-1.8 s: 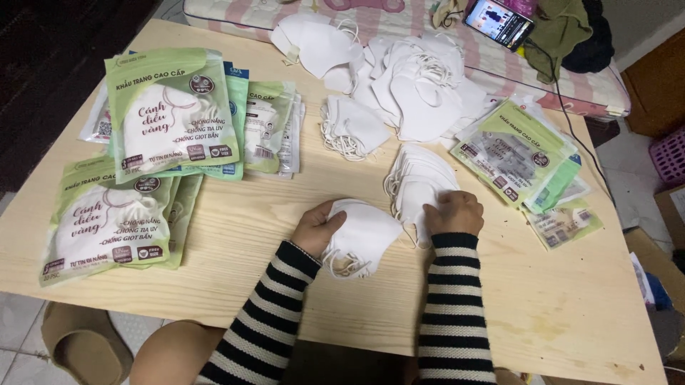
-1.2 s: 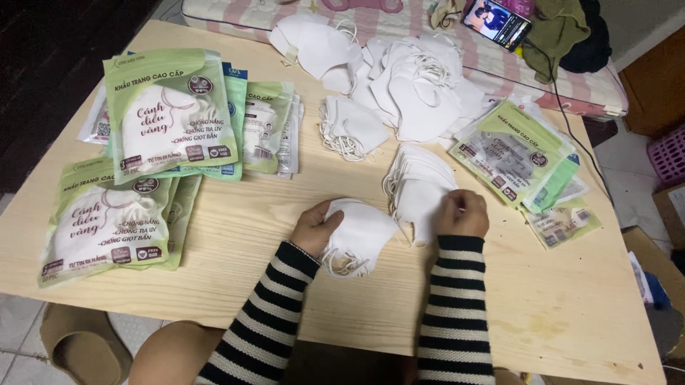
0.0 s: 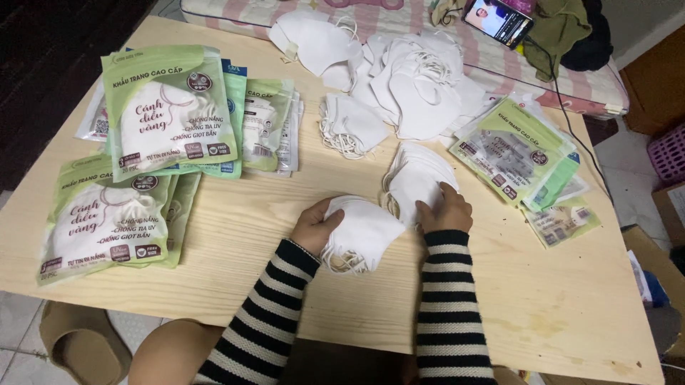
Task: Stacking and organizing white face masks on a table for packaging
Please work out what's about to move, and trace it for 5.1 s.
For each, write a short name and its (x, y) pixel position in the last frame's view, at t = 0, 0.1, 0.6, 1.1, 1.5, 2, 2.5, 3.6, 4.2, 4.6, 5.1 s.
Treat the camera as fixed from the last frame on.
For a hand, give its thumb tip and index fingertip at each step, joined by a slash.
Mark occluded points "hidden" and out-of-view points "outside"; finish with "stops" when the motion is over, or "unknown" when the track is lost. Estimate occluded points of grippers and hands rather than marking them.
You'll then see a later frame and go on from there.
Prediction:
stack of white face masks: (360, 233) (359, 232) (355, 232) (361, 235) (361, 234) (359, 231) (357, 232) (359, 235) (358, 228) (350, 223) (345, 227)
white face mask: (413, 192) (413, 194) (377, 227) hidden hidden hidden hidden hidden hidden hidden hidden
white face mask: hidden hidden (430, 180) (430, 180) (429, 187) (424, 194) (363, 224) hidden hidden hidden hidden
white face mask: hidden hidden hidden hidden hidden hidden (428, 179) (425, 187) (373, 215) hidden hidden
left hand: (343, 207)/(347, 196) (343, 208)/(345, 196) (339, 207)/(343, 198) (342, 210)/(347, 199) (344, 210)/(348, 198) (339, 208)/(340, 197) (334, 201)/(341, 197) (344, 212)/(344, 198) (334, 204)/(336, 197) (339, 208)/(324, 184) (325, 194)/(330, 187)
right hand: (421, 203)/(443, 186) (427, 199)/(441, 189) (392, 212)/(395, 210) (412, 197)/(415, 192) (432, 203)/(463, 185) (453, 189)/(459, 187) (389, 210)/(392, 207) (426, 200)/(464, 183) (397, 202)/(403, 197) (387, 200)/(387, 195) (375, 226)/(369, 202)

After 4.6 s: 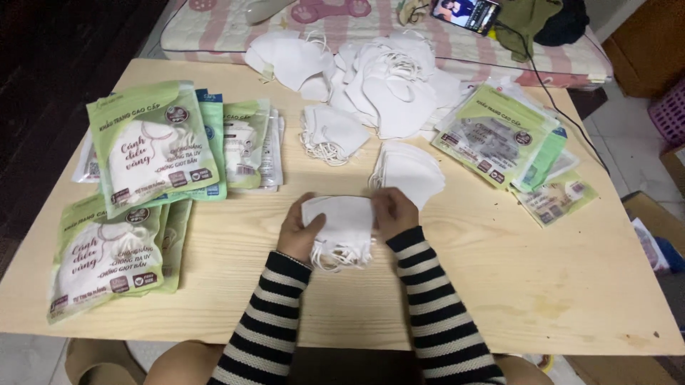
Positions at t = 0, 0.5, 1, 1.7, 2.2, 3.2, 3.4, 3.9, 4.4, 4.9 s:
stack of white face masks: (340, 227) (335, 231) (336, 215) (342, 226) (335, 222) (316, 247) stops
left hand: (326, 214)/(310, 193) (309, 202)/(316, 195) (301, 203)/(315, 189) (282, 196)/(324, 202) (318, 217)/(314, 203) (289, 200)/(307, 204) (290, 200)/(319, 209) (296, 197)/(333, 207) (296, 199)/(329, 208) (294, 200)/(325, 211)
right hand: (375, 200)/(374, 195) (365, 226)/(356, 204) (337, 239)/(348, 210) (349, 217)/(347, 196) (379, 198)/(378, 185) (326, 255)/(322, 233) (323, 251)/(321, 234) (330, 239)/(320, 237) (327, 244)/(320, 216) (322, 257)/(317, 237)

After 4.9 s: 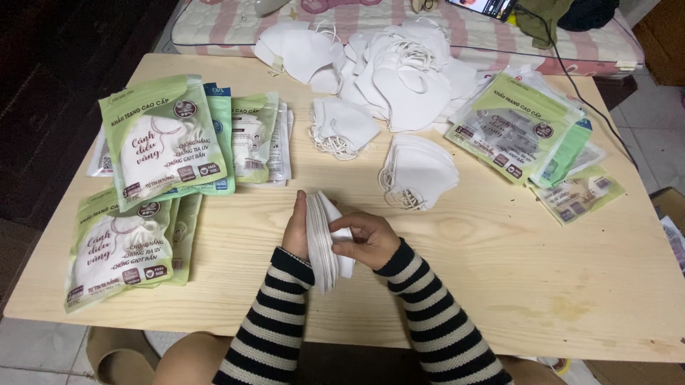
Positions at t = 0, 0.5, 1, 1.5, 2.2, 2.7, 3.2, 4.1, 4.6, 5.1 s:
stack of white face masks: (326, 238) (328, 238) (328, 238) (329, 239) (330, 240) (331, 240) (331, 241) (332, 241) (345, 222) (338, 205)
left hand: (303, 191)/(334, 202) (304, 196)/(331, 205) (303, 193)/(328, 202) (307, 192)/(323, 199) (308, 191)/(326, 202) (306, 192)/(326, 201) (305, 192)/(327, 202) (311, 191)/(331, 201) (311, 196)/(302, 185) (343, 216)/(328, 204)
right hand: (331, 248)/(326, 228) (337, 231)/(325, 219) (335, 230)/(326, 216) (332, 239)/(327, 219) (331, 242)/(330, 226) (330, 239)/(329, 220) (334, 233)/(326, 216) (332, 236)/(330, 214) (360, 214)/(367, 182) (367, 206)/(380, 179)

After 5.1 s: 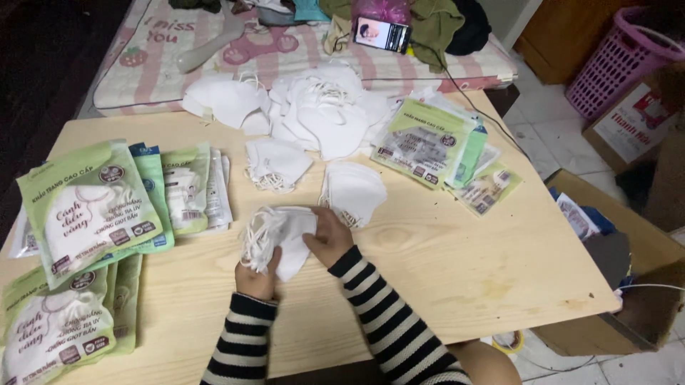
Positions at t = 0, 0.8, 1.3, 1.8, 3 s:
stack of white face masks: (278, 240) (266, 235) (242, 249) (186, 293) (369, 270)
empty green mask pouch: (424, 142) (424, 141) (393, 159) (292, 284) (280, 280)
left hand: (285, 248)/(270, 240) (266, 243)/(250, 231) (246, 256)/(233, 246) (193, 318)/(173, 309) (341, 305)/(326, 283)
right hand: (305, 236)/(313, 209) (430, 189)/(435, 175) (392, 198)/(400, 195) (272, 279)/(265, 267) (371, 264)/(369, 241)

